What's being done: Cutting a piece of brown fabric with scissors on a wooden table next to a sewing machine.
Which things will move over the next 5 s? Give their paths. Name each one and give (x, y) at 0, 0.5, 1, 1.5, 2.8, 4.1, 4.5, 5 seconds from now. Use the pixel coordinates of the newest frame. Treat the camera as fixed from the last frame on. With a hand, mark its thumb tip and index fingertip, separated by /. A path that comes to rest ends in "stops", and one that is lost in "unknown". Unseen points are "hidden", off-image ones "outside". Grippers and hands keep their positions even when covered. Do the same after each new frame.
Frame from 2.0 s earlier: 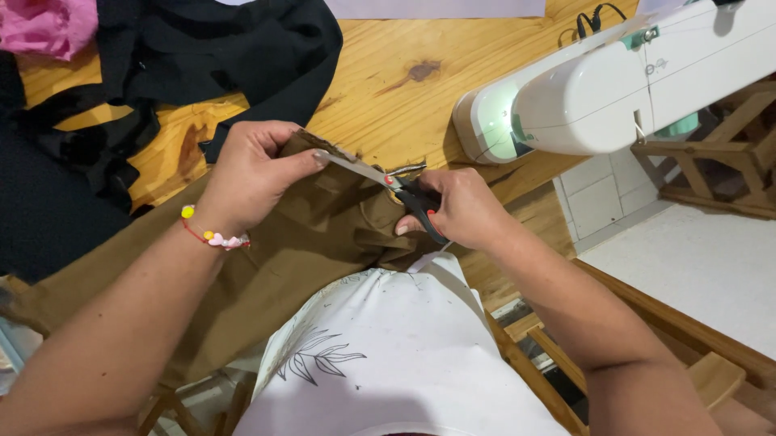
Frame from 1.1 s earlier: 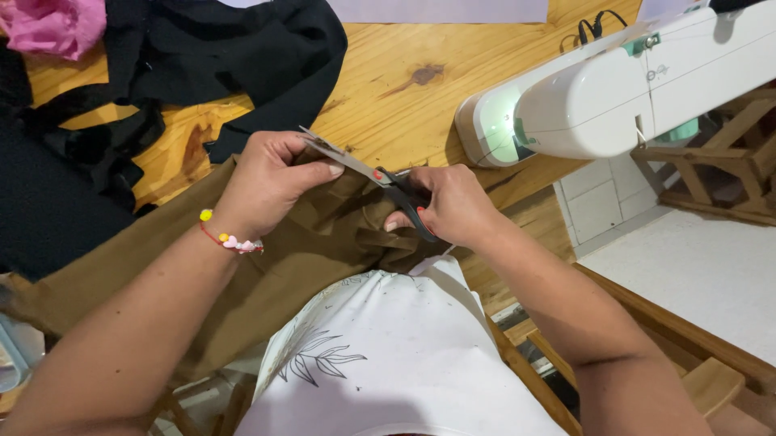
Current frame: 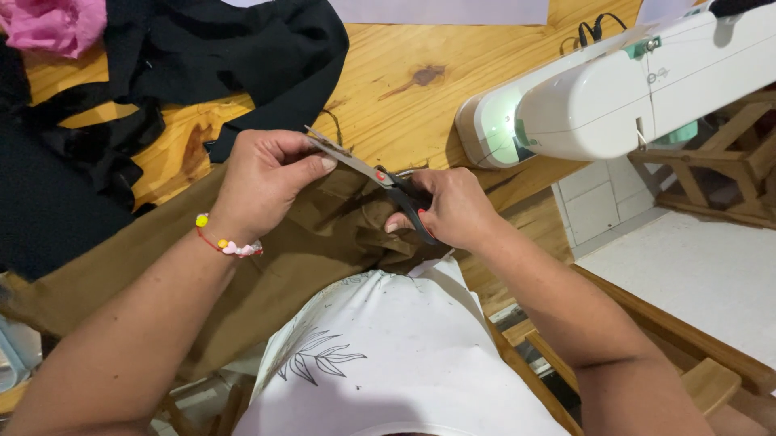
black-handled scissors: (387, 180) (379, 178) (379, 175) (457, 157) (483, 223) (418, 168) (417, 160) (418, 179)
brown fabric with lilac lining: (261, 271) (260, 271) (262, 269) (257, 231) (269, 200) (163, 178) (229, 198) (205, 172)
left hand: (335, 162)/(340, 154) (341, 168)/(344, 158) (341, 171)/(342, 167) (193, 70)/(196, 58) (428, 227)/(425, 214) (322, 154)/(319, 91) (360, 182)/(369, 107) (379, 125)/(377, 122)
right hand: (397, 222)/(413, 202) (385, 220)/(407, 205) (383, 217)/(414, 211) (427, 185)/(443, 181) (439, 250)/(465, 229) (409, 222)/(419, 200) (394, 203)/(414, 189) (386, 221)/(410, 213)

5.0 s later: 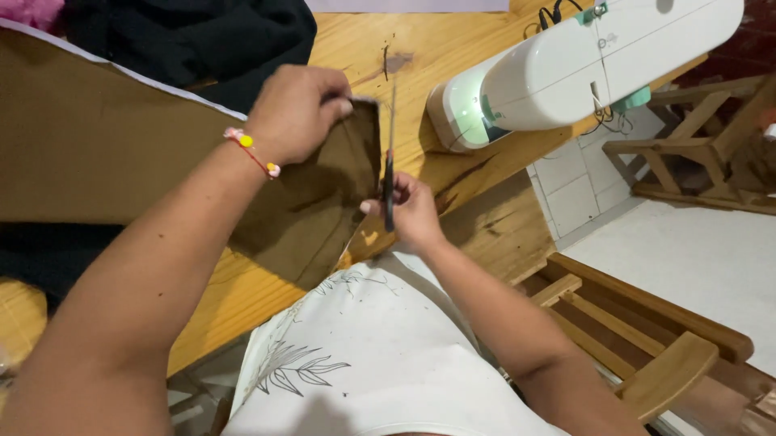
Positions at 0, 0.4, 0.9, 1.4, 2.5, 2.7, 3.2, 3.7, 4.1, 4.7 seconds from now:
black-handled scissors: (389, 162) (370, 180) (414, 186) (398, 178) (438, 187) (439, 186) (432, 182) (431, 220) (424, 242) (415, 236)
brown fabric with lilac lining: (170, 157) (152, 157) (206, 166) (224, 145) (200, 139) (194, 141) (189, 163) (176, 163) stops
left hand: (346, 106)/(344, 104) (302, 47)/(296, 52) (233, 70)/(191, 61) (259, 27)/(257, 15) (384, 193)/(378, 179) (371, 187)/(369, 173) (376, 200)/(373, 197) (377, 196)/(368, 190) (375, 191)/(367, 185) (378, 190)/(371, 183)
right hand: (360, 205)/(384, 196) (346, 215)/(361, 206) (397, 235)/(404, 222) (371, 212)/(389, 205) (405, 220)/(419, 207) (402, 218)/(419, 206) (392, 221)/(409, 209) (427, 262)/(423, 251) (426, 287)/(426, 274) (421, 283)/(425, 269)

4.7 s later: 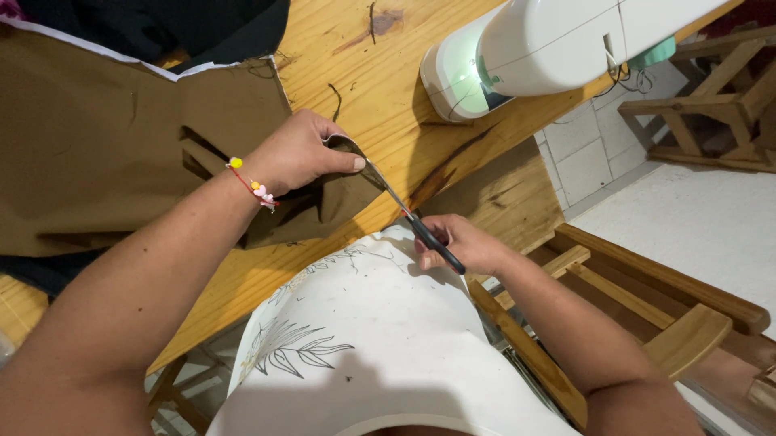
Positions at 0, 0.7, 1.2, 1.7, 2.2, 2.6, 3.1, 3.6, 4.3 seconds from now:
black-handled scissors: (409, 216) (409, 211) (403, 205) (406, 203) (404, 195) (418, 205) (414, 209) (410, 211) (405, 203)
brown fabric with lilac lining: (139, 148) (138, 147) (137, 149) (132, 148) (132, 147) (197, 170) (122, 118) (129, 140) (130, 140)
left hand: (365, 169)/(357, 161) (363, 171)/(355, 162) (358, 171)/(356, 168) (360, 166)/(360, 162) (358, 174)/(361, 164) (310, 141)/(293, 122) (328, 148)/(335, 148) (344, 158)/(334, 156) (336, 161)/(333, 156)
right hand: (414, 266)/(420, 250) (410, 260)/(427, 251) (400, 252)/(419, 238) (402, 244)/(427, 237) (401, 234)/(428, 224) (416, 245)/(438, 238) (414, 253)/(435, 244) (408, 253)/(430, 242) (404, 248)/(425, 232)

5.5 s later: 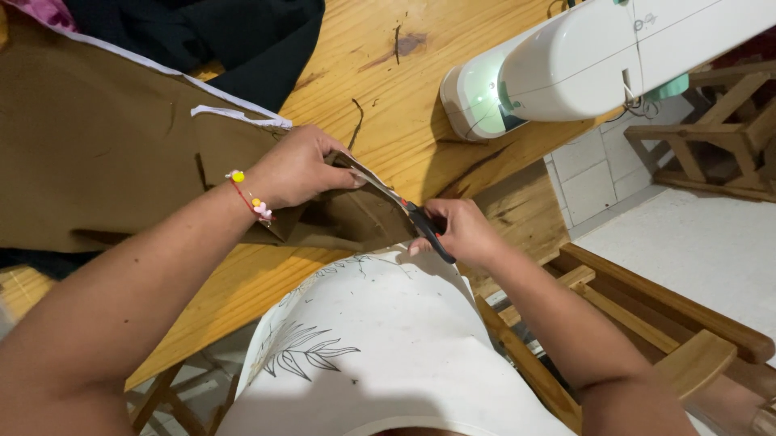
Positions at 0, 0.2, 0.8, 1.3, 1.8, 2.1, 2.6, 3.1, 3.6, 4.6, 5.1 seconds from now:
black-handled scissors: (409, 207) (406, 203) (403, 199) (417, 206) (421, 208) (423, 206) (420, 207) (405, 196) (402, 200) (410, 178) (396, 148)
brown fabric with lilac lining: (164, 151) (163, 151) (164, 151) (203, 178) (188, 164) (196, 167) (210, 189) (142, 135) (130, 132) (124, 135) (118, 131)
left hand: (357, 182)/(357, 176) (355, 183)/(356, 177) (359, 188)/(355, 180) (273, 126)/(267, 104) (254, 103)/(258, 90) (260, 79)/(259, 75) (308, 111)/(295, 96) (291, 115)/(276, 92) (282, 119)/(273, 89) (273, 125)/(263, 93) (299, 116)/(297, 107)
right hand: (406, 251)/(429, 234) (404, 247)/(425, 229) (402, 242)/(423, 226) (412, 247)/(446, 238) (415, 248)/(448, 241) (415, 244)/(444, 242) (411, 245)/(440, 239) (397, 238)/(430, 224) (397, 236)/(422, 227) (404, 226)/(416, 198) (370, 192)/(385, 187)

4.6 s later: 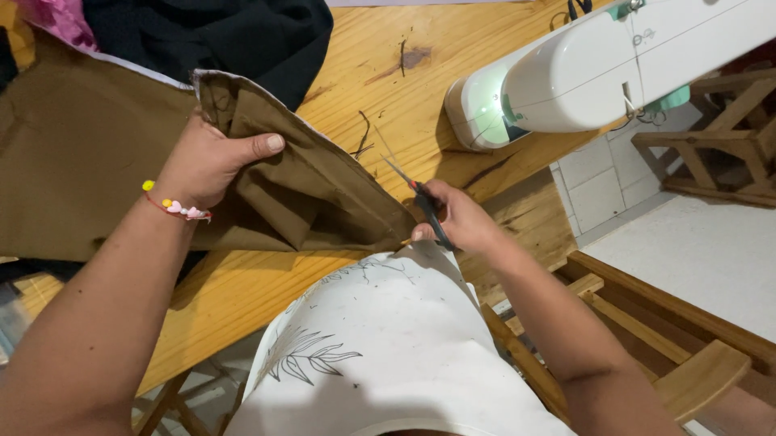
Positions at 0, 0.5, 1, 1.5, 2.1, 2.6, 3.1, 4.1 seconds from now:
black-handled scissors: (416, 189) (402, 160) (403, 178) (399, 205) (397, 196) (399, 203) (389, 192) (385, 184)
left hand: (283, 140)/(274, 109) (309, 131)/(306, 123) (344, 138)/(316, 123) (337, 119)/(322, 118) (316, 115)/(317, 116) (333, 146)/(322, 126) (341, 149)/(313, 125) (340, 148)/(321, 129)
right hand: (410, 236)/(422, 208) (377, 203)/(391, 199) (382, 219)/(421, 219) (397, 248)/(414, 231) (394, 238)/(410, 219) (394, 237)/(418, 227) (383, 236)/(403, 216) (375, 222)/(401, 213)

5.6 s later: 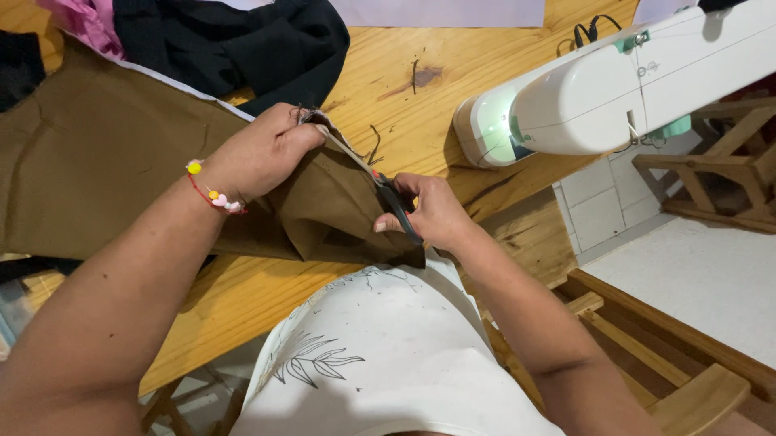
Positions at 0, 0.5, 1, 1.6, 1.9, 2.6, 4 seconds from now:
black-handled scissors: (380, 180) (383, 175) (377, 169) (376, 167) (373, 167) (382, 159) (438, 205)
brown fabric with lilac lining: (164, 157) (148, 156) (157, 155) (162, 157) (161, 156) (170, 159) (314, 160)
left hand: (321, 130)/(307, 162) (316, 116)/(304, 139) (322, 121)/(309, 145) (325, 125)/(319, 146) (324, 127)/(319, 148) (341, 137)/(330, 155) (318, 38)/(314, 44)
right hand: (374, 225)/(396, 209) (373, 219)/(414, 212) (367, 219)/(392, 200) (366, 218)/(391, 200) (362, 213)/(391, 205) (367, 205)/(388, 199) (400, 246)/(412, 253)

